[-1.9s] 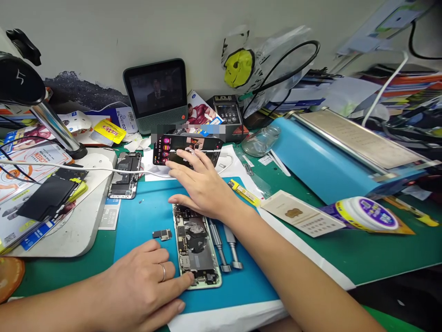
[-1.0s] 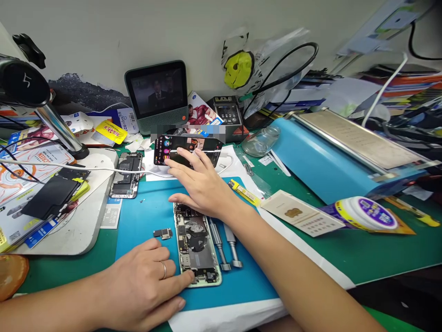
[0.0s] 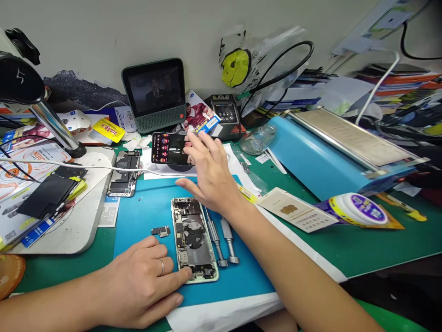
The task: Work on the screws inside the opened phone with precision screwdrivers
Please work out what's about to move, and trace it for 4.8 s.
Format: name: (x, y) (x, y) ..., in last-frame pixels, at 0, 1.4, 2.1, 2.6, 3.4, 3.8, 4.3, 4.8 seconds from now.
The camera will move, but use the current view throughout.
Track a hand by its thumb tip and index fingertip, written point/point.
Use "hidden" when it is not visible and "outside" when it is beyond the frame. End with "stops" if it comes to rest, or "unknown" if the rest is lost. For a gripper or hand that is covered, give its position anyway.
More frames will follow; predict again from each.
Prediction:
left hand: (182, 294)/(193, 274) (180, 292)/(193, 274) (177, 289)/(192, 277) (179, 292)/(190, 278) (181, 293)/(192, 275) (180, 294)/(193, 275) (179, 290)/(171, 287) (186, 298)/(182, 290)
right hand: (174, 182)/(180, 151) (194, 167)/(192, 153) (204, 163)/(197, 167) (184, 172)/(181, 164) (180, 169)/(180, 161) (205, 159)/(202, 151) outside (202, 305)/(181, 291)

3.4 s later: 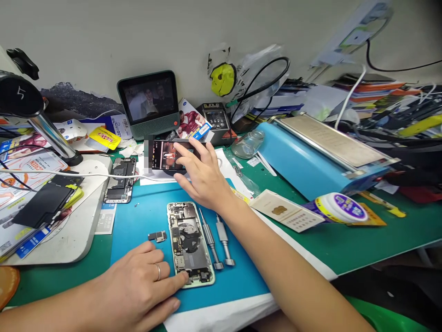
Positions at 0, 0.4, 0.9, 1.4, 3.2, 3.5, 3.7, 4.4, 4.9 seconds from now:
left hand: (178, 299)/(189, 281) (178, 301)/(190, 281) (176, 296)/(169, 293) (183, 303)/(180, 296) (187, 290)/(192, 276) (188, 290)/(192, 276) (186, 292)/(192, 276) stops
right hand: (175, 175)/(175, 167) (198, 166)/(195, 158) outside (197, 306)/(177, 294) (198, 144)/(190, 143) (195, 147)/(186, 139) (185, 147)/(174, 136) (175, 150)/(168, 140) (175, 149)/(167, 140)

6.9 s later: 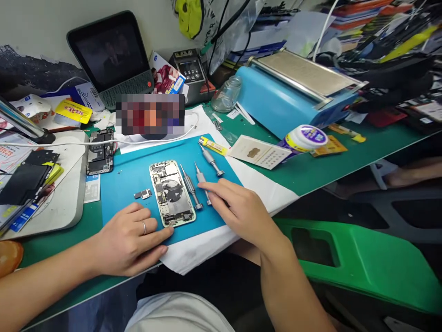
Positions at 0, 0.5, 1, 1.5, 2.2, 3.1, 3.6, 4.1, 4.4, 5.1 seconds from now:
small black and silver phone component: (143, 194) (143, 194) (142, 194) (148, 200) (158, 221) (175, 218) (176, 215) (177, 217) (176, 217) hidden
left hand: (166, 244)/(176, 232) (164, 261)/(170, 254) (144, 197)/(145, 191) (148, 203)/(153, 199) (152, 225)/(163, 217) (161, 235)/(177, 228) (173, 258)/(183, 221) (172, 260)/(184, 223) (171, 260)/(185, 225) (172, 267)/(185, 220)
right hand: (209, 194)/(197, 186) (202, 206)/(201, 200) (203, 206)/(200, 198) (208, 203)/(205, 194) (180, 231)/(175, 218) (193, 217)/(186, 219) stops

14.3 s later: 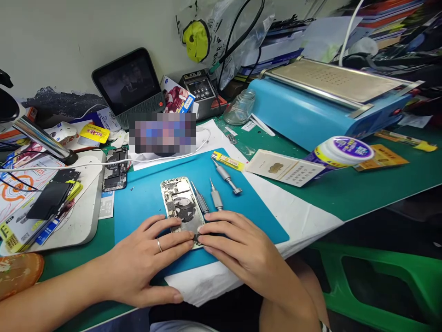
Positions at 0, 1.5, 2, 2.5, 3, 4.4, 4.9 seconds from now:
left hand: (183, 304)/(198, 245) (184, 304)/(198, 244) (185, 304)/(197, 245) (187, 305)/(194, 244) (181, 295)/(196, 246) (184, 302)/(200, 255) (185, 307)/(196, 256)

